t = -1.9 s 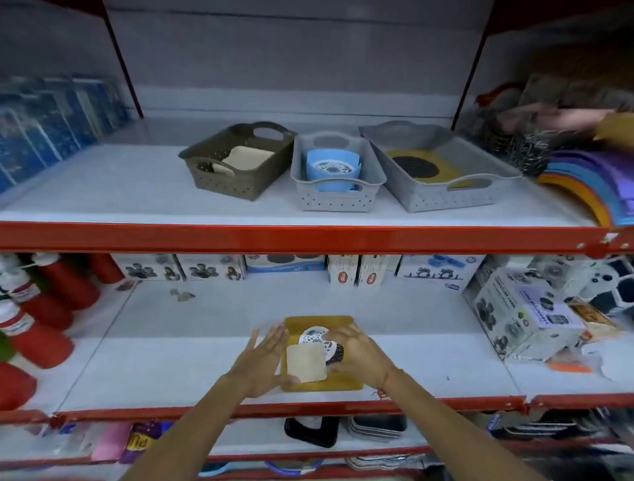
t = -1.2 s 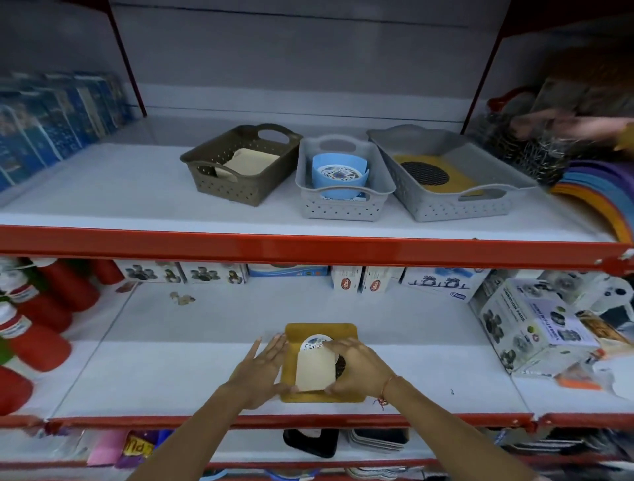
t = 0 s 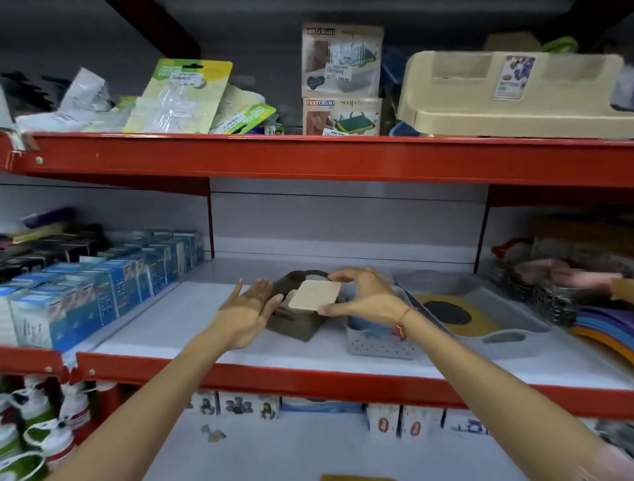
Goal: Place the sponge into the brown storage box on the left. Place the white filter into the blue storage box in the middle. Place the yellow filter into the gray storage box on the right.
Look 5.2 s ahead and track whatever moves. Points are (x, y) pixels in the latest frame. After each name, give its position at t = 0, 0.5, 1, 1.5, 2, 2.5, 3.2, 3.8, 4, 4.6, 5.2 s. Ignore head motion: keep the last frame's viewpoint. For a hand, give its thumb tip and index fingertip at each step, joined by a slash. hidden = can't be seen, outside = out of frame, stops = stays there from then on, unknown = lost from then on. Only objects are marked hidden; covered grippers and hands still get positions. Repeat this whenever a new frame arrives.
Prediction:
beige square sponge: (315, 295) (296, 301) (301, 302) stops
round white filter: outside outside outside outside outside outside (394, 395) (373, 302) (369, 307) (377, 314) (377, 314)
left hand: (278, 298)/(271, 280) (276, 298)/(271, 284) (293, 306)/(296, 285) (336, 472)/(342, 458) outside outside (346, 398)/(351, 365) (365, 322)/(352, 302) (363, 321)/(352, 302) (362, 362)/(375, 343) outside
right hand: (320, 310)/(326, 279) (299, 303)/(302, 301) (330, 293)/(323, 292) (378, 467)/(376, 470) outside outside/(371, 470) (388, 435)/(402, 366) (369, 306)/(379, 303) (364, 308)/(371, 311) (402, 343)/(393, 339) outside

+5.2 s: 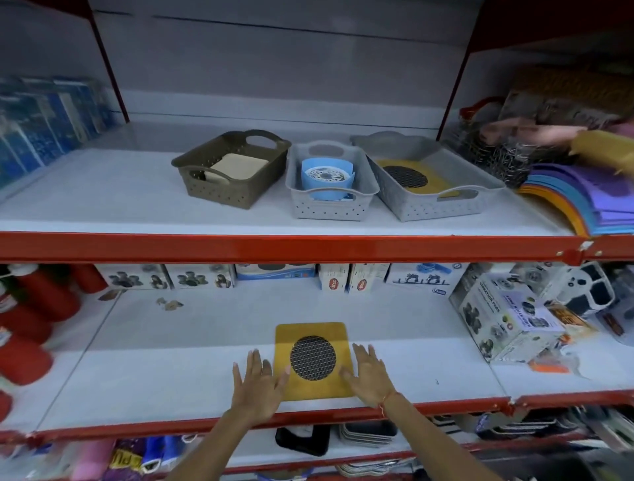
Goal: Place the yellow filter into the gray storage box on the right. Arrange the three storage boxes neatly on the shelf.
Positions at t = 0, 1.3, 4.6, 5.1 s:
yellow square filter with black mesh: (313, 359) (382, 291) (408, 173) (408, 173)
left hand: (286, 368)/(264, 358) (331, 346)/(334, 310) (236, 81)/(228, 127) (230, 94)/(228, 141)
right hand: (339, 365)/(356, 342) (449, 368)/(424, 293) (256, 132)/(248, 133) (260, 137)/(269, 138)

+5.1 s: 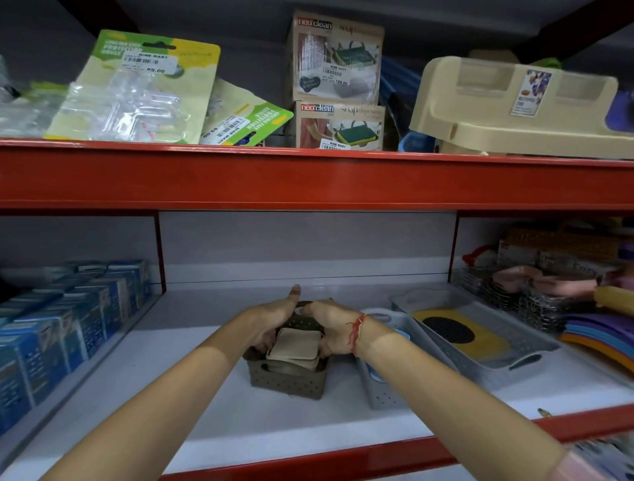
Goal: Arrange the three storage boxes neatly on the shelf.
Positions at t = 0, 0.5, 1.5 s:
beige square sponge: (295, 344) (309, 344) (335, 385)
round white filter: hidden (388, 348) (423, 380)
brown perforated storage box: (290, 360) (298, 350) (319, 385)
small blue-gray storage box with blue insert: (392, 367) (393, 357) (420, 379)
left hand: (301, 285)/(287, 319) (318, 376)/(315, 385) (394, 420)/(384, 414)
right hand: (323, 317)/(325, 312) (369, 380)/(369, 383) (412, 411)/(399, 414)

